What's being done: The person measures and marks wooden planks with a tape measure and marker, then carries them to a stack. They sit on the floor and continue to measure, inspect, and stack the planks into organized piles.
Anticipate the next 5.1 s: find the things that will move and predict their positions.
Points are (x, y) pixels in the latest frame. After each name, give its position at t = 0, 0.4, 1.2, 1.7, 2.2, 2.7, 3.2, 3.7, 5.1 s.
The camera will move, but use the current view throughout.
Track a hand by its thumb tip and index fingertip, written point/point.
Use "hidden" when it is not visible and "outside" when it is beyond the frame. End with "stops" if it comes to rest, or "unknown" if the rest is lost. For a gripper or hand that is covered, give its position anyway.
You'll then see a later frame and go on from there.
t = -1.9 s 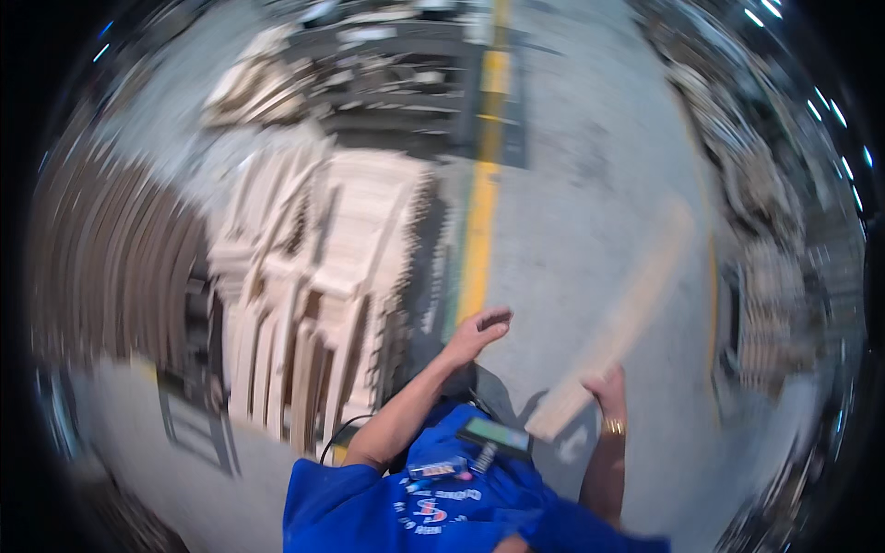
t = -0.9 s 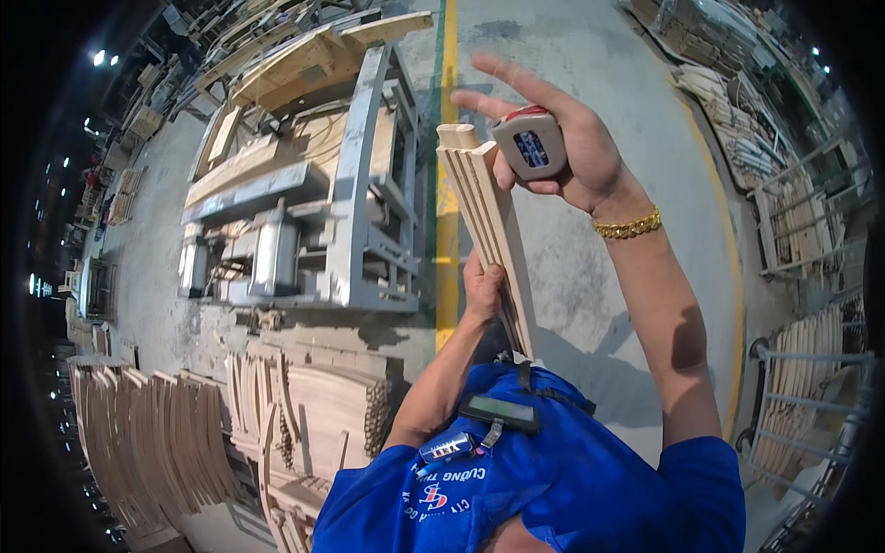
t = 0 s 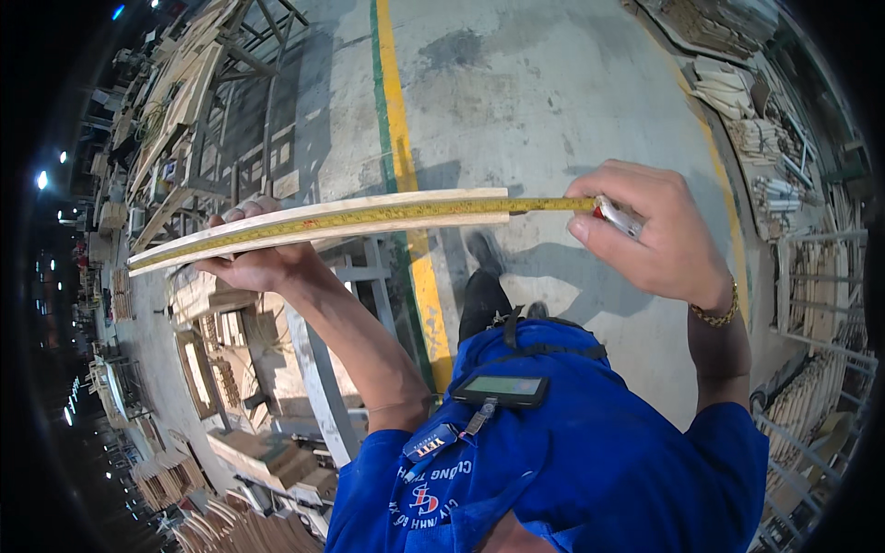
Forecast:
bundle of pale curved wooden slats: (318, 228) (309, 42) outside outside (235, 0) (223, 10) (238, 10) (212, 12) (207, 8)
tape measure with yellow blade: (617, 217) outside outside outside outside outside outside outside outside
left hand: (191, 266)/(216, 220) (219, 66)/(244, 38) outside/(247, 1) outside (214, 6)/(211, 13) (211, 12)/(208, 19) (228, 7)/(227, 15) (199, 16)/(197, 21) (197, 14)/(196, 15)
right hand: (580, 226)/(577, 201) outside outside outside outside outside outside outside outside

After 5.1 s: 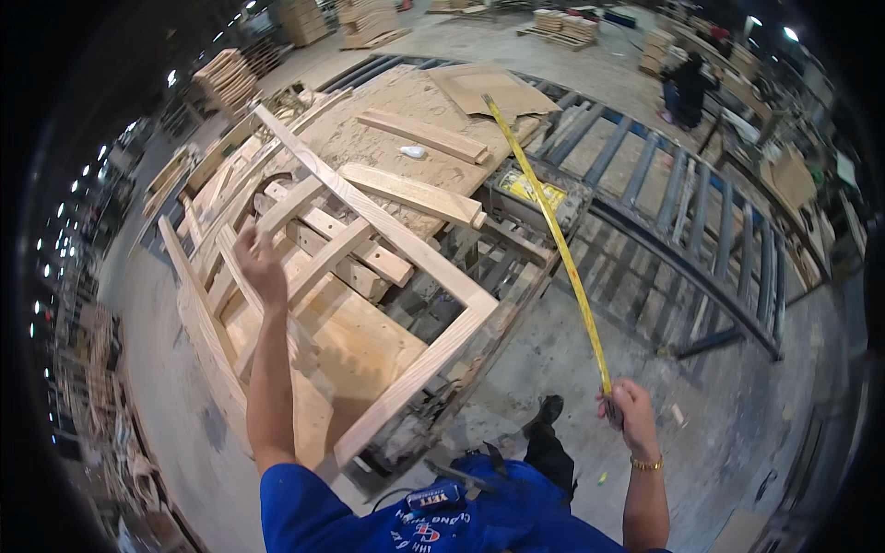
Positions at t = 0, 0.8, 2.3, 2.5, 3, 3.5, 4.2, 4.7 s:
bundle of pale curved wooden slats: (246, 276) (255, 282) (255, 282) (255, 282) (255, 282) (255, 282) (255, 282) (244, 255)
tape measure with yellow blade: (614, 409) (513, 149) (512, 165) (512, 163) (512, 165) (512, 157) (484, 154) (476, 144)
left hand: (265, 233)/(253, 229) (471, 162)/(451, 151) unknown
right hand: (616, 386)/(602, 394) (495, 133)/(500, 146) (496, 161)/(507, 168) (495, 159)/(508, 165) (497, 163)/(509, 167) (497, 142)/(490, 144) (483, 156)/(471, 147) (463, 149)/(465, 140)

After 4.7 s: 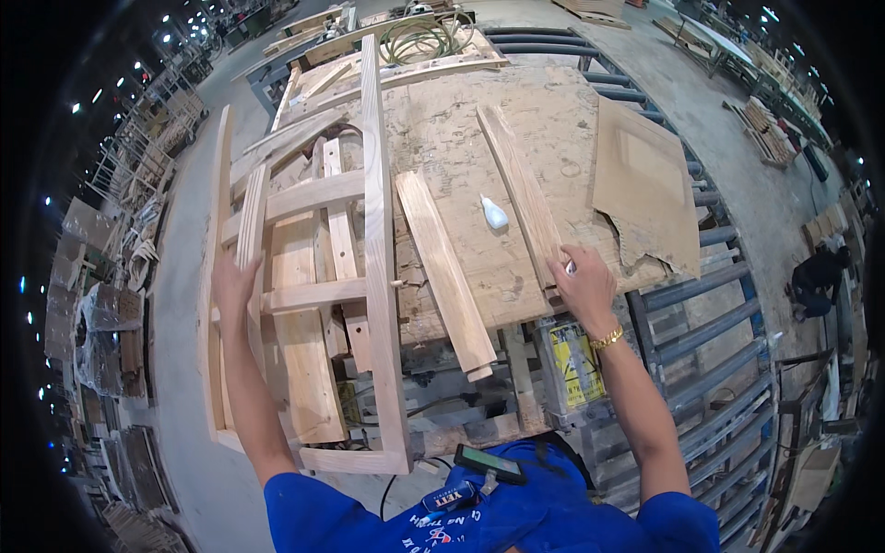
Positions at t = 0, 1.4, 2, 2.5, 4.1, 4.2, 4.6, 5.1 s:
bundle of pale curved wooden slats: (250, 235) (249, 243) (250, 249) (192, 287) hidden hidden hidden (132, 190)
tape measure with yellow blade: (570, 267) (580, 266) (580, 322) (529, 547) (120, 322) (120, 314) (137, 240) (158, 169)
bundle of tan curved wooden slats: (523, 191) (556, 197) (564, 239) (585, 488) (102, 327) (104, 318) (129, 240) (151, 161)
left hand: (261, 256)/(238, 255) (268, 273)/(247, 275) (269, 269)/(246, 267) (215, 299)/(220, 277) (100, 340)/(105, 329) (101, 328)/(107, 317) (133, 227)/(142, 220) (134, 192)/(140, 188)
right hand: (549, 264)/(564, 248) (560, 271)/(573, 244) (580, 296)/(567, 286) outside/(522, 485) (121, 341)/(112, 330) (120, 333)/(112, 321) (133, 254)/(129, 243) (152, 175)/(156, 167)

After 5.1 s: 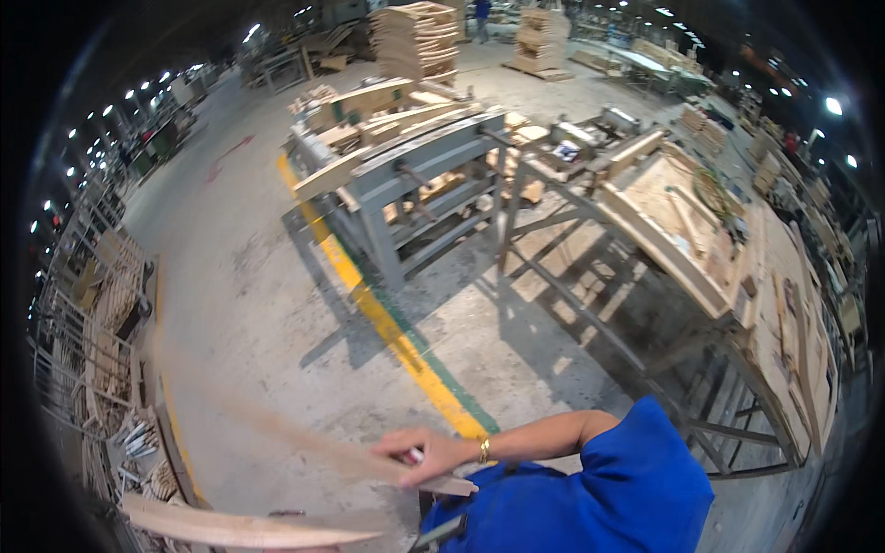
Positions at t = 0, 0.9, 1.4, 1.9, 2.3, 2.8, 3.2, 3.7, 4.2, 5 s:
bundle of pale curved wooden slats: (249, 529) (224, 239) (220, 200) (229, 171) (285, 143) (338, 142) (369, 128) (423, 113) (480, 127) (480, 127)
tape measure with yellow blade: (412, 455) (237, 203) (229, 163) (245, 136) (275, 115) hidden hidden hidden hidden hidden
bundle of tan curved wooden slats: (304, 435) (238, 233) (224, 199) (233, 171) (289, 145) (341, 144) (368, 130) (422, 117) (479, 130) (479, 130)
left hand: (262, 531)/(258, 505) (211, 195)/(208, 206) (216, 163)/(219, 169) (231, 138)/(233, 146) (273, 113)/(277, 116) (309, 100)/(311, 104) (312, 99)/(313, 102) (318, 105)/(316, 108) (338, 98)/(335, 101) (325, 103)/(324, 106)
right hand: (401, 484)/(369, 450) (228, 211)/(228, 207) (222, 167)/(226, 159) (239, 142)/(242, 136) (269, 113)/(275, 117) (310, 102)/(311, 107) (344, 92)/(343, 94) (402, 80)/(403, 83) (439, 80)/(440, 88) (338, 105)/(337, 110)

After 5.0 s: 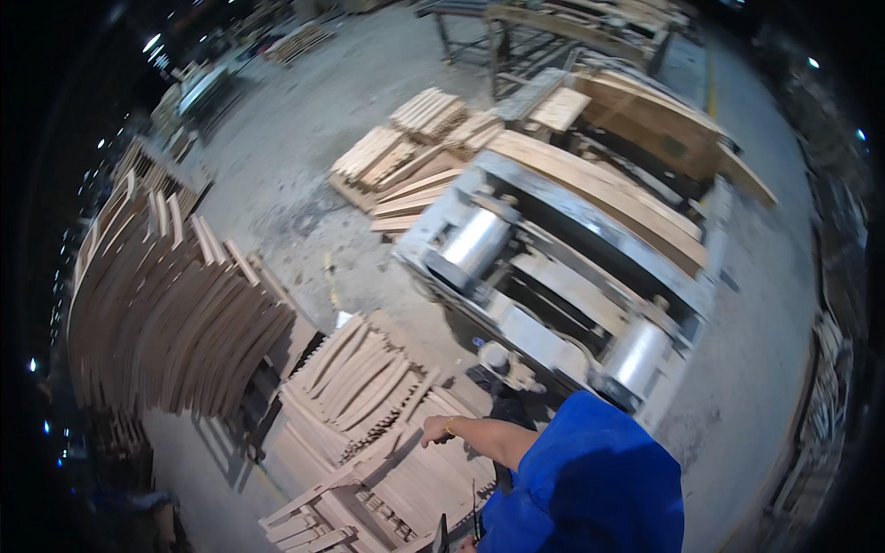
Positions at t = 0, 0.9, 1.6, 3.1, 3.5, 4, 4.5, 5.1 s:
tape measure with yellow blade: hidden hidden hidden hidden hidden hidden (199, 529) (126, 445)
bundle of darker brown wooden slats: outside outside outside outside (323, 552) outside (200, 502) (124, 445)
left hand: (412, 491)/(415, 493) (574, 463)/(567, 466) (696, 362)/(685, 366) outside outside outside (201, 532)/(200, 526) (123, 458)/(124, 455)
right hand: (418, 445)/(436, 443) (652, 450)/(651, 448) (746, 346)/(742, 351) outside outside outside/(313, 550) (205, 526)/(200, 514) (127, 450)/(126, 444)

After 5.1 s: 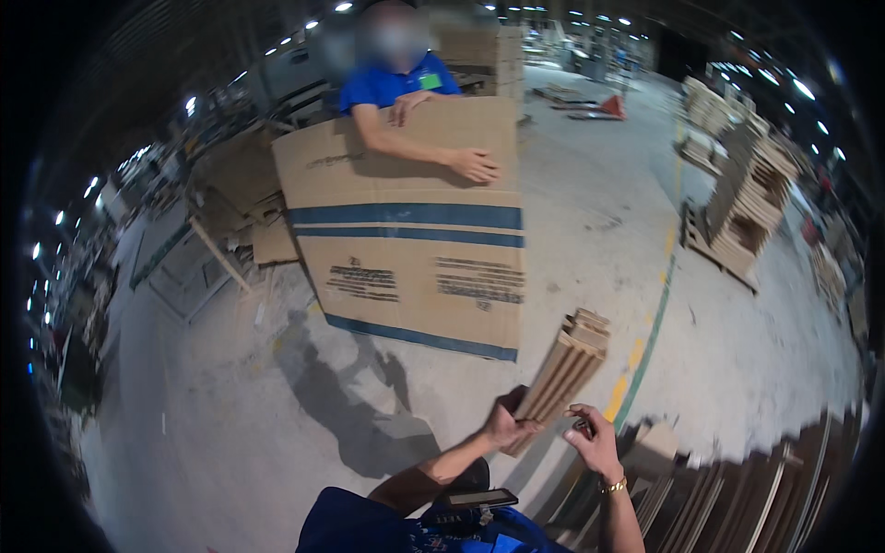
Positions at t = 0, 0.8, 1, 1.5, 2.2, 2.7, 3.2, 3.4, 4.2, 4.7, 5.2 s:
tape measure with yellow blade: (581, 423) hidden hidden hidden (724, 253) (731, 219) (733, 195) (738, 193) (754, 184) (753, 196) (751, 196)
bundle of darker brown wooden slats: (556, 380) (527, 317) (558, 304) (619, 246) (673, 207) (681, 175) (690, 156) (692, 156) (722, 167) (744, 191) (744, 203)
left hand: (543, 425)/(538, 400) (542, 336)/(520, 339) (564, 320)/(544, 327) (620, 271)/(597, 276) (670, 225)/(654, 228) (676, 187)/(668, 189) (686, 166)/(684, 172) (689, 166)/(683, 166) (718, 174)/(713, 173) (742, 201)/(739, 200) (741, 211)/(740, 209)
right hand: (568, 432)/(577, 414) (661, 295)/(659, 289) (674, 267)/(672, 257) (687, 317)/(688, 318) (724, 248)/(724, 253) (717, 251)/(716, 255) (732, 192)/(732, 195) (724, 210)/(724, 215) (753, 183)/(753, 185) (753, 195)/(752, 196) (752, 196)/(751, 196)

